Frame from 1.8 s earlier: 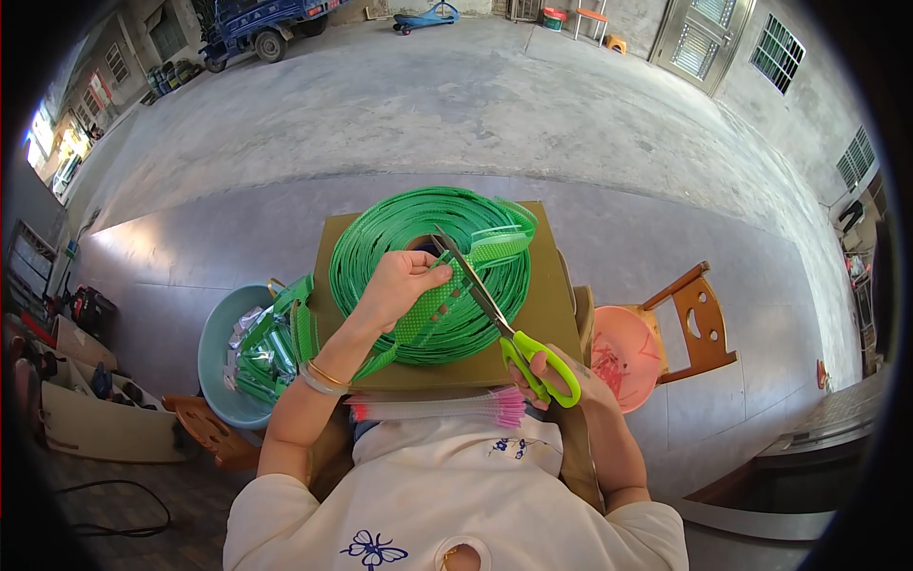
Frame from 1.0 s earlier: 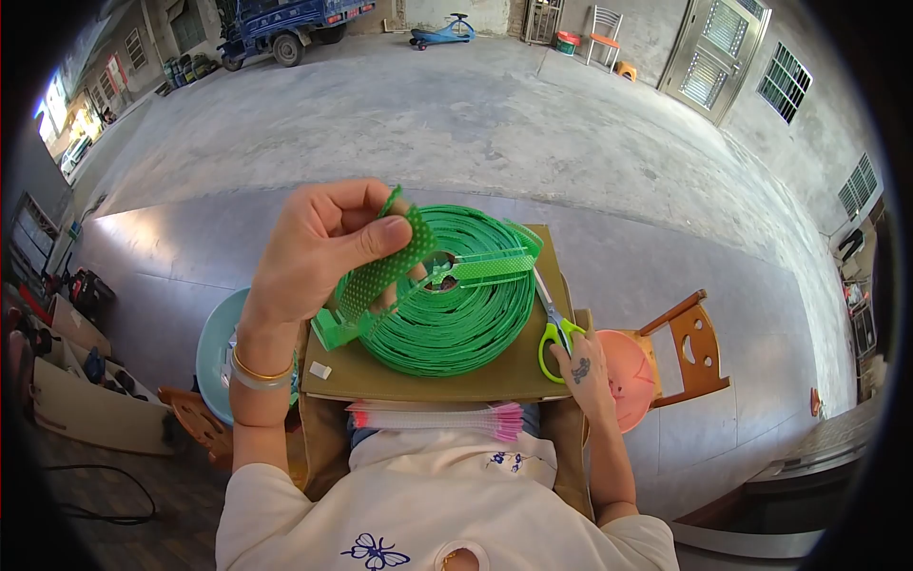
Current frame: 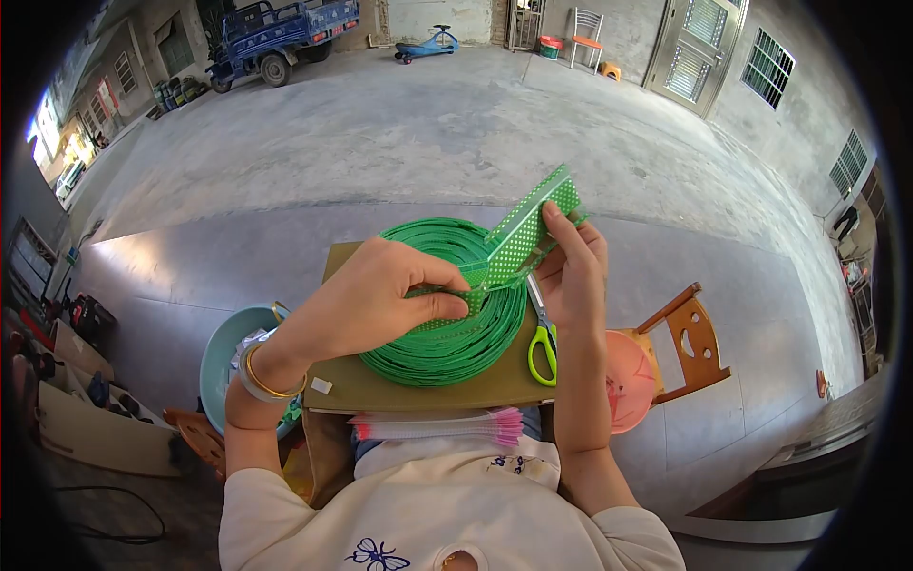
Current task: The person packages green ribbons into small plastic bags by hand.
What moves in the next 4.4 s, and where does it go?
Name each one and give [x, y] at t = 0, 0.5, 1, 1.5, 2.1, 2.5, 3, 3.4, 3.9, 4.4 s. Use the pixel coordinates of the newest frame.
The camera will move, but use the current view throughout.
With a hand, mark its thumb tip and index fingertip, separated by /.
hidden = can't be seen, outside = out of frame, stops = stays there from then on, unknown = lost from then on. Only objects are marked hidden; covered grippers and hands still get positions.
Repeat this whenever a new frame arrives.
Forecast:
green dotted ribbon length: [521, 240] [461, 289] [540, 234] [501, 257] [456, 256] [529, 262] [520, 252] [473, 262] [523, 285] [505, 302]
left hand: [452, 318]/[463, 298] [456, 289]/[464, 279] [421, 319]/[430, 289] [394, 316]/[394, 310] [483, 188]/[471, 195] [420, 357]/[431, 352] [465, 313]/[468, 291] [517, 186]/[515, 200] [435, 362]/[449, 357] [409, 375]/[416, 367]
right hand: [551, 207]/[538, 205] [471, 270]/[436, 237] [607, 192]/[586, 173] [587, 197]/[568, 184] [462, 222]/[427, 229] [622, 197]/[614, 192] [539, 221]/[520, 217] [518, 226]/[462, 224] [600, 211]/[593, 209] [566, 237]/[556, 234]

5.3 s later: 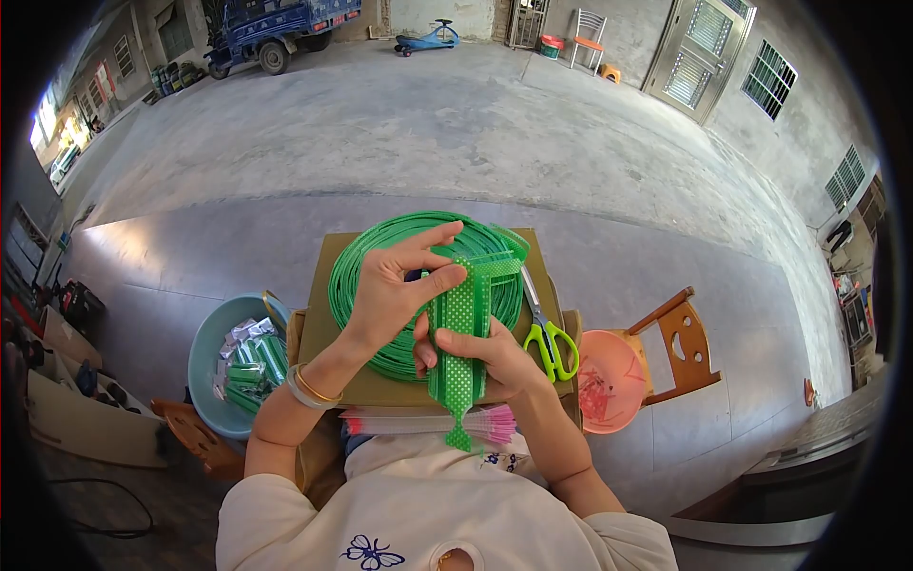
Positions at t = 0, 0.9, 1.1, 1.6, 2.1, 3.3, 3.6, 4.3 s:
green dotted ribbon length: [459, 335] [443, 294] [434, 306] [445, 347] [487, 292] [516, 280] [506, 272] [514, 262]
left hand: [457, 274]/[458, 269] [430, 244]/[437, 277] [446, 284]/[443, 271] [450, 297]/[462, 267] [438, 349]/[469, 340] [472, 329]/[473, 328] [463, 334]/[464, 308] [440, 382]/[446, 370]
right hand: [446, 328]/[420, 330] [468, 309]/[466, 269] [445, 318]/[455, 273] [442, 347]/[427, 344] [496, 278]/[465, 272] [512, 286]/[484, 272] [492, 289]/[474, 280] [514, 278]/[502, 293]

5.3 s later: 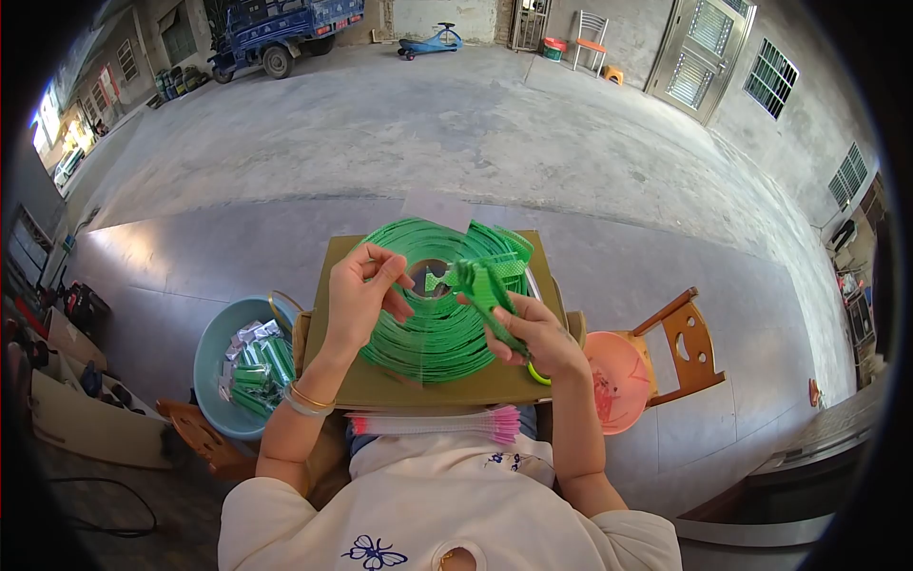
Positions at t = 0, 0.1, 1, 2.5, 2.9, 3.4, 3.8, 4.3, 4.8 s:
green dotted ribbon length: [489, 297] [472, 301] [443, 311] [441, 311] [432, 302] [417, 292] [415, 285] [422, 292] [405, 290]
clear plastic bag with white header: [428, 264] [445, 273] [413, 264] [418, 266] [415, 267] [409, 281] [410, 283] [420, 291] [402, 288]
left hand: [401, 262]/[400, 268] [420, 271]/[419, 266] [402, 268]/[402, 248] [418, 318]/[447, 300] [413, 320]/[447, 304] [417, 315]/[437, 290] [440, 331]/[440, 278] [455, 362]/[442, 300] [401, 300]/[395, 279]
right hand: [498, 299]/[479, 314] [478, 303]/[462, 314] [451, 321]/[444, 344] [440, 332]/[429, 345] [447, 322]/[433, 336] [444, 328]/[443, 303] [440, 330]/[437, 299] [435, 376]/[449, 313] [426, 380]/[430, 302]

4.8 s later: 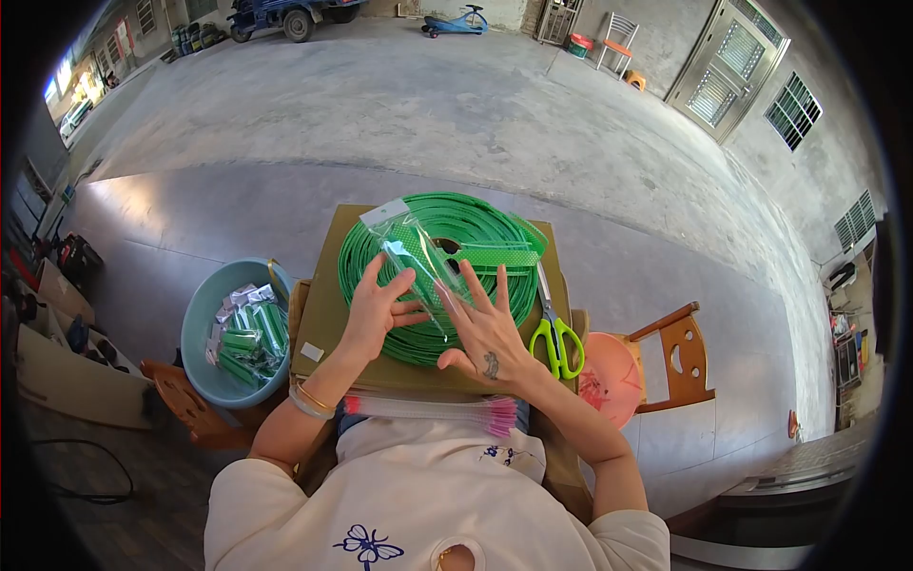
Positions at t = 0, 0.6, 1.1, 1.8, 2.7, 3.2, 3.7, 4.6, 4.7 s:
green dotted ribbon length: [418, 268] [464, 259] [449, 272] [430, 270] [427, 270] [428, 270] [429, 272] [431, 297] [437, 297]
clear plastic bag with white header: [415, 266] [463, 261] [447, 269] [430, 270] [427, 270] [428, 270] [429, 272] [432, 298] [439, 297]
left hand: [412, 279]/[407, 255] [455, 295]/[458, 276] [461, 321]/[468, 329] [443, 314]/[449, 317] [446, 320]/[454, 321] [447, 320]/[454, 323] [444, 318]/[451, 321] [431, 348]/[445, 352] [437, 351]/[451, 355]
right hand: [432, 366]/[443, 284] [481, 278]/[502, 264] [471, 345]/[476, 334] [611, 308]/[610, 308] [570, 403]/[566, 399] [624, 353]/[616, 356] [618, 345]/[620, 347] [656, 327]/[650, 325] [598, 368]/[598, 364]

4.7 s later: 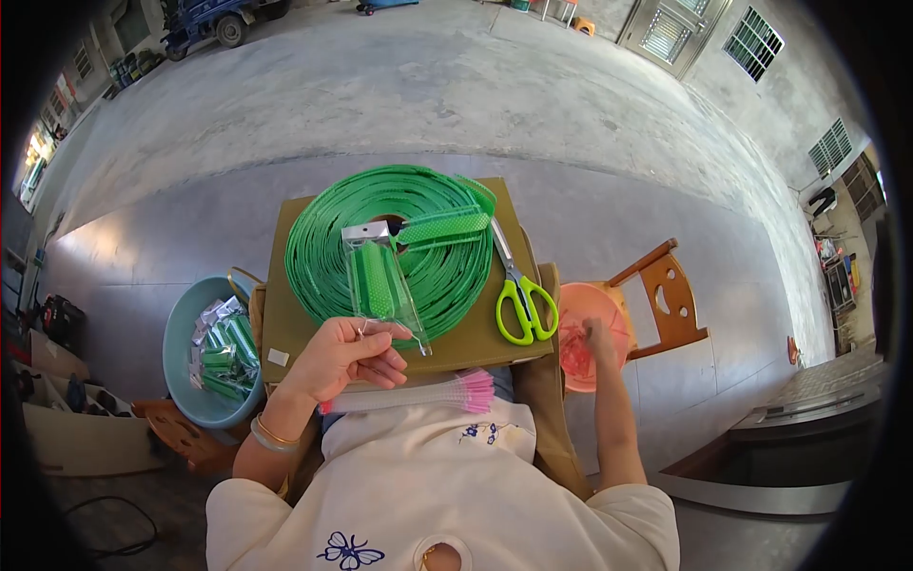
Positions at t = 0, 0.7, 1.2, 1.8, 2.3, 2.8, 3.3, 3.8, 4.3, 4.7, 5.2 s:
green dotted ribbon length: [377, 280] [391, 298] [385, 294] [387, 303] [389, 304] [387, 301] [397, 293] [397, 285] [198, 276] hidden hidden
clear plastic bag with white header: [378, 280] [391, 296] [384, 292] [387, 299] [389, 299] [386, 297] [397, 281] [393, 270] [193, 272] hidden hidden
left hand: [385, 337]/[403, 338] [392, 354]/[412, 349] [396, 355]/[393, 342] [377, 354]/[371, 353] [381, 352]/[374, 360] [382, 350]/[375, 358] [367, 339]/[366, 332] [383, 346]/[397, 340] [198, 288]/[202, 282] [229, 303]/[216, 285] [480, 231]/[473, 194]
right hand: [580, 320]/[579, 315] [429, 329]/[415, 307] [419, 347]/[414, 330] [416, 350]/[421, 353] [417, 349]/[427, 352] [424, 340]/[421, 327] [419, 334]/[442, 332] [430, 327]/[456, 326] [476, 288]/[477, 280] [522, 307]/[535, 304] [507, 312]/[530, 298]

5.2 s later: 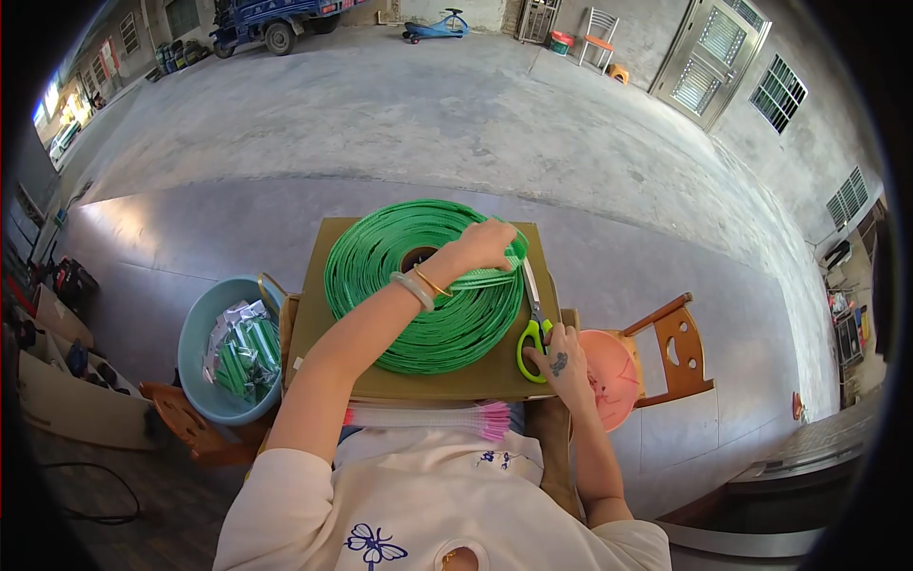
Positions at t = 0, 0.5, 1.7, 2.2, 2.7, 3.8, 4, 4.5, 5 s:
green-handled scissors: [536, 317] hidden [536, 319] [537, 318] [538, 318] [587, 311] [583, 332] [520, 352] [515, 351]
left hand: [514, 272]/[510, 237] [493, 271]/[473, 250] [324, 339]/[313, 305] [321, 367]/[316, 362] [376, 398]/[368, 370] [487, 371]/[475, 363] [472, 264]/[471, 274] [462, 281]/[462, 287] [464, 294]/[465, 297]

